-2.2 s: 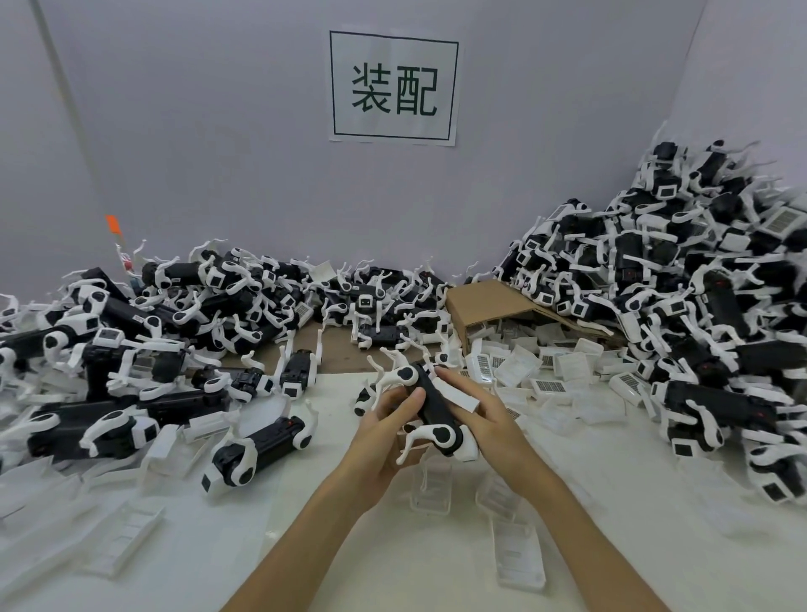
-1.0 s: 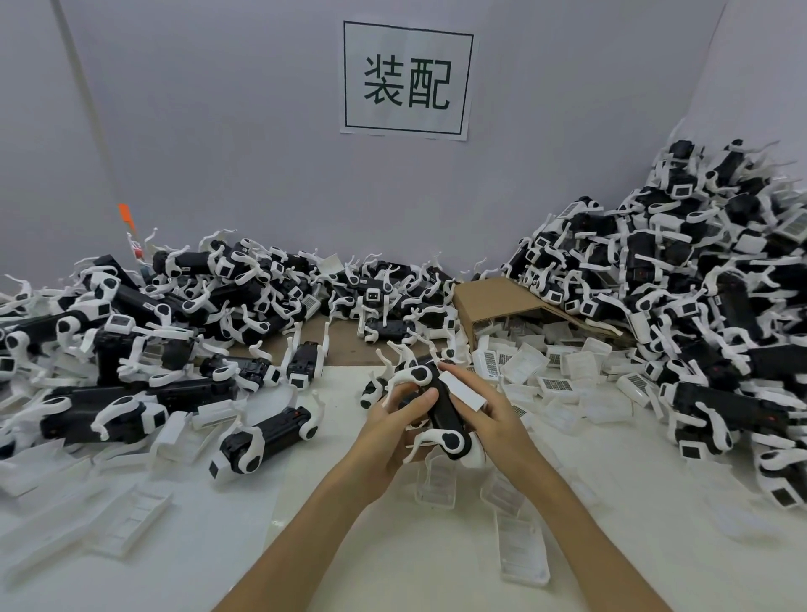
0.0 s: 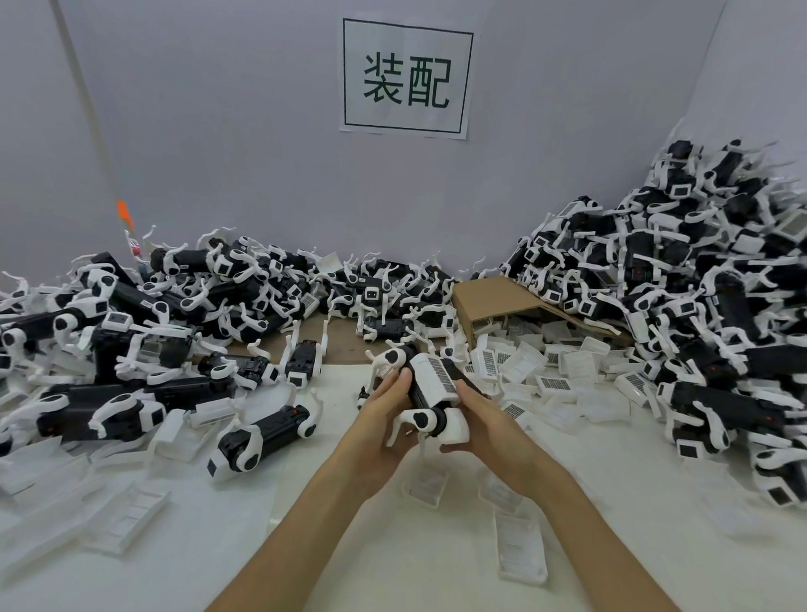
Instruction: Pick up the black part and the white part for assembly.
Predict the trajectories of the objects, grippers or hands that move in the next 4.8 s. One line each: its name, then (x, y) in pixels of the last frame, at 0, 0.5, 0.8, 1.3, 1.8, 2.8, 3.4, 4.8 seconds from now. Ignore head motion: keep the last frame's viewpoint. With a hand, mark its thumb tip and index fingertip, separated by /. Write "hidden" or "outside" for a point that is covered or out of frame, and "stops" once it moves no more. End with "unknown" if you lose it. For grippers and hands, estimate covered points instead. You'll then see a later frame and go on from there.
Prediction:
white cover with grid panel: (432, 380) (439, 386) (441, 383) (439, 389) (441, 388) (444, 403) (443, 402) hidden
left hand: (413, 373)/(430, 370) (420, 371)/(445, 375) (447, 388)/(444, 370) (437, 392)/(444, 373) (450, 397)/(448, 371) (463, 418)/(450, 381) (459, 409)/(451, 384) (417, 421)/(423, 409)
right hand: (453, 383)/(424, 382) (447, 388)/(420, 386) (448, 381)/(418, 386) (447, 388)/(418, 395) (451, 386)/(421, 394) (453, 380)/(432, 391) (451, 377)/(436, 395) (457, 403)/(447, 387)

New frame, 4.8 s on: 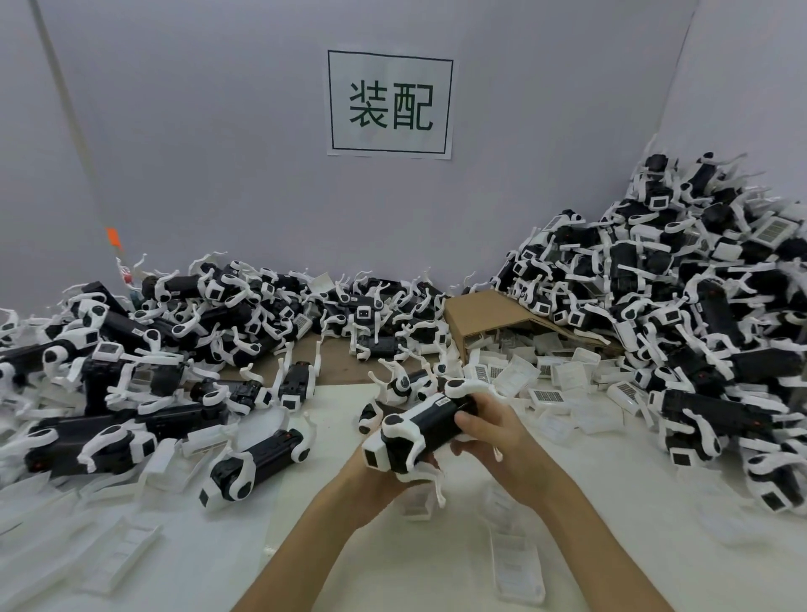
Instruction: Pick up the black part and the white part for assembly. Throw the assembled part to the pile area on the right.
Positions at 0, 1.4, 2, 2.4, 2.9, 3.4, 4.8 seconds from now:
black robot dog body with white legs: (426, 427) (750, 39) hidden hidden hidden hidden hidden
black robot dog body with white legs: (373, 415) (373, 415) (408, 426) (404, 436) (374, 407) (363, 396) (415, 417)
white cover with grid panel: (417, 503) (417, 503) (417, 503) (417, 503) (417, 503) (383, 495) (437, 404)
black robot dog body with white legs: hidden (458, 404) (448, 403) (443, 423) (446, 417) (446, 417) hidden
left hand: (411, 441)/(416, 428) (335, 386)/(370, 396) (400, 434)/(394, 411) (382, 420)/(390, 419) (359, 403)/(361, 395) (349, 393)/(354, 383) (413, 416)/(411, 371)
right hand: (448, 421)/(438, 405) (567, 167)/(583, 149) (464, 422)/(456, 407) (448, 445)/(450, 417) (459, 414)/(456, 382) (406, 495)/(400, 490) (436, 412)/(417, 425)

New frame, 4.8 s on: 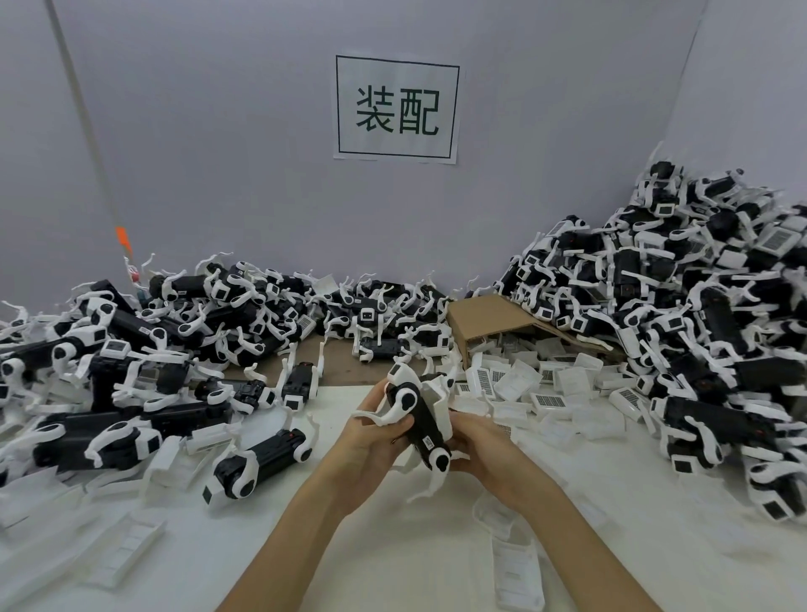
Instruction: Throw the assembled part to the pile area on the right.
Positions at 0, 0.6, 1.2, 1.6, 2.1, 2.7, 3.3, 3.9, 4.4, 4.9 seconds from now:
black robot dog body with white legs: (417, 419) (413, 418) (414, 420) (413, 424) (416, 423) (433, 413) (428, 418) (420, 422) stops
white cover with grid panel: (439, 406) (422, 413) (426, 412) (424, 416) (426, 418) (433, 412) (426, 412) (418, 419) stops
left hand: (414, 418)/(413, 374) (405, 405)/(412, 378) (407, 408)/(414, 381) (406, 408)/(418, 392) (408, 395)/(429, 400) (418, 398)/(438, 407) (420, 424)/(436, 401) (416, 405)/(429, 398) (415, 403)/(431, 401) (419, 400)/(433, 406)
right hand: (438, 415)/(419, 427) (433, 415)/(426, 411) (431, 415)/(417, 403) (435, 413)/(415, 411) (430, 413)/(415, 415) (439, 403)/(415, 400) (426, 419)/(416, 403) (425, 416)/(411, 402) (424, 419)/(413, 401) (415, 424)/(405, 411)

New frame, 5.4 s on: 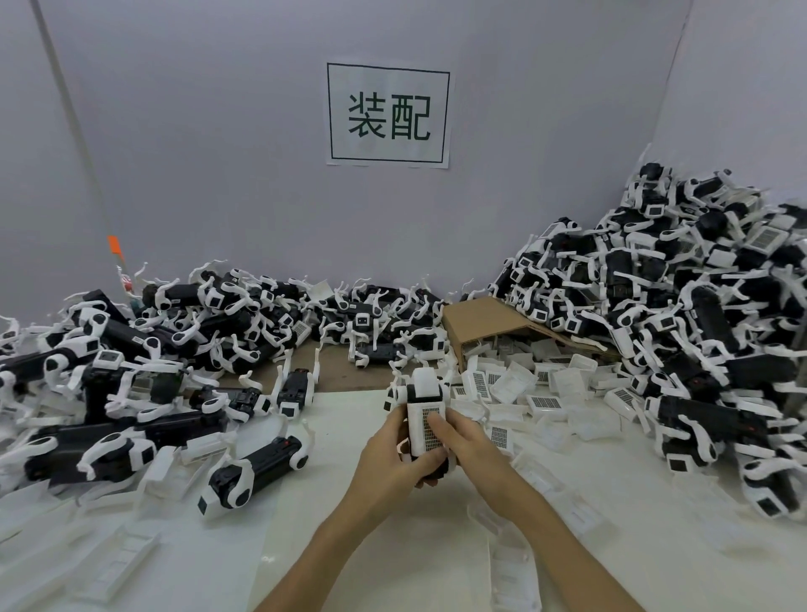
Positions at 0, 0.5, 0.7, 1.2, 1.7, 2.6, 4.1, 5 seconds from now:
black robot dog body with white legs: (427, 423) (432, 419) (434, 421) (439, 423) (432, 425) (423, 426) (411, 435) (722, 62)
white cover with grid panel: (427, 428) (433, 426) (438, 430) (440, 427) (433, 432) (423, 426) (409, 432) hidden
left hand: (445, 446)/(432, 405) (451, 445)/(441, 400) (457, 446)/(436, 397) (450, 429)/(444, 394) (435, 421)/(435, 401) (421, 420)/(433, 414) (412, 399)/(429, 426) (318, 436)/(281, 397)
right hand: (427, 409)/(410, 419) (432, 403)/(414, 408) (426, 410)/(411, 407) (430, 408)/(421, 416) (439, 400)/(414, 415) (409, 438)/(408, 412) (453, 400)/(438, 389) (586, 180)/(586, 173)

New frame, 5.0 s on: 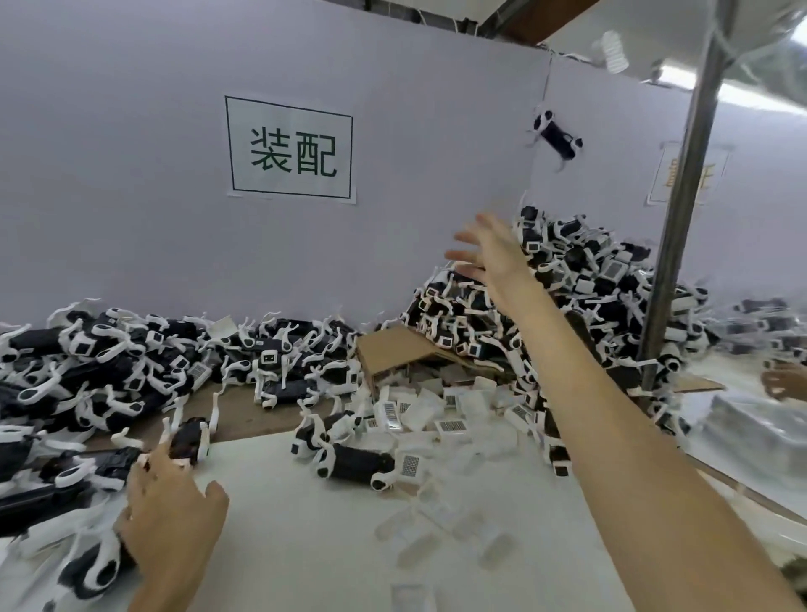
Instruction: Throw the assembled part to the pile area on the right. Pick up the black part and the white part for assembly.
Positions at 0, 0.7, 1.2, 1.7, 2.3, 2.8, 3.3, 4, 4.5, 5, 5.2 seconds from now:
black robot dog body with white legs: (107, 558) (114, 555) (216, 511) (228, 480) (251, 456) (319, 476) (314, 486) (292, 481) (320, 492) (310, 487) (307, 489)
white cover with grid panel: (407, 539) (407, 539) (407, 539) (407, 539) (368, 498) (358, 520) (357, 512) (336, 434) (350, 465) (338, 463) (333, 463)
left hand: (210, 495)/(165, 455) (208, 510)/(178, 456) (286, 460)/(280, 435) (265, 435)/(243, 418) (240, 433)/(240, 408) (289, 511)/(315, 479) (327, 462)/(317, 493) (316, 450)/(320, 467) (346, 472)/(346, 485) (338, 466)/(343, 479) (335, 463)/(343, 472)
right hand: (467, 224)/(468, 217) (370, 483)/(352, 449) (389, 463)/(368, 448) (395, 500)/(380, 500) (352, 464)/(352, 472) (336, 457)/(316, 487) (343, 464)/(338, 491) (375, 441)/(350, 433) (348, 446)/(355, 454) (344, 463)/(346, 449) (339, 464)/(343, 450)

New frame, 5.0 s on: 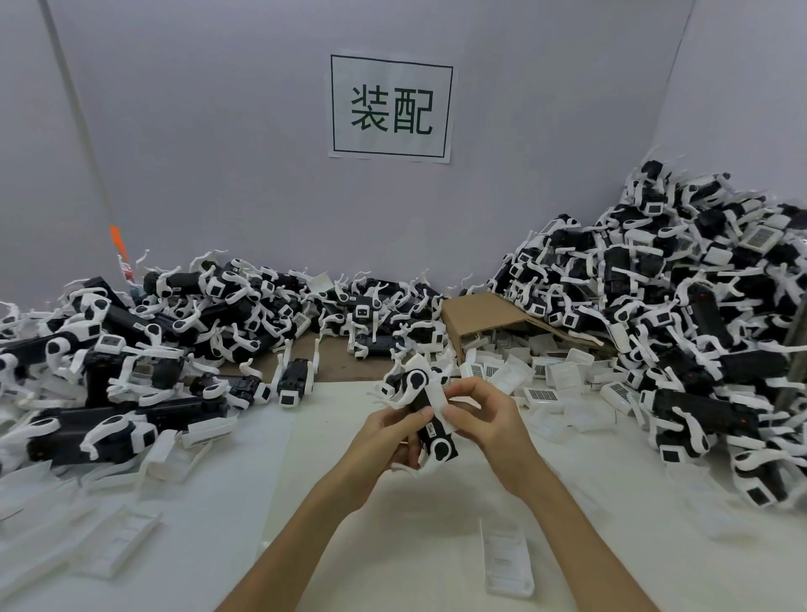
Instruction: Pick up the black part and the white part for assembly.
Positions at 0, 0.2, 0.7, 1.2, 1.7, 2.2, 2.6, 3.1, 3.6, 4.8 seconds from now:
white cover with grid panel: (439, 406) (434, 406) (434, 401) (433, 407) (424, 409) (424, 417) (426, 417) (428, 419) (431, 420) (419, 413)
left hand: (434, 411)/(437, 426) (431, 408)/(436, 420) (423, 394)/(440, 402) (421, 399)/(442, 409) (455, 428)/(450, 398) (445, 442)/(452, 416) (460, 436)/(453, 412) (459, 437)/(456, 414) (464, 439)/(458, 409) (418, 423)/(419, 383)
right hand: (441, 410)/(441, 398) (435, 410)/(439, 398) (443, 399)/(435, 386) (442, 398)/(437, 384) (433, 397)/(418, 396) (429, 410)/(423, 400) (430, 408)/(424, 395) (434, 409)/(425, 401) (435, 410)/(426, 401) (420, 417)/(442, 382)

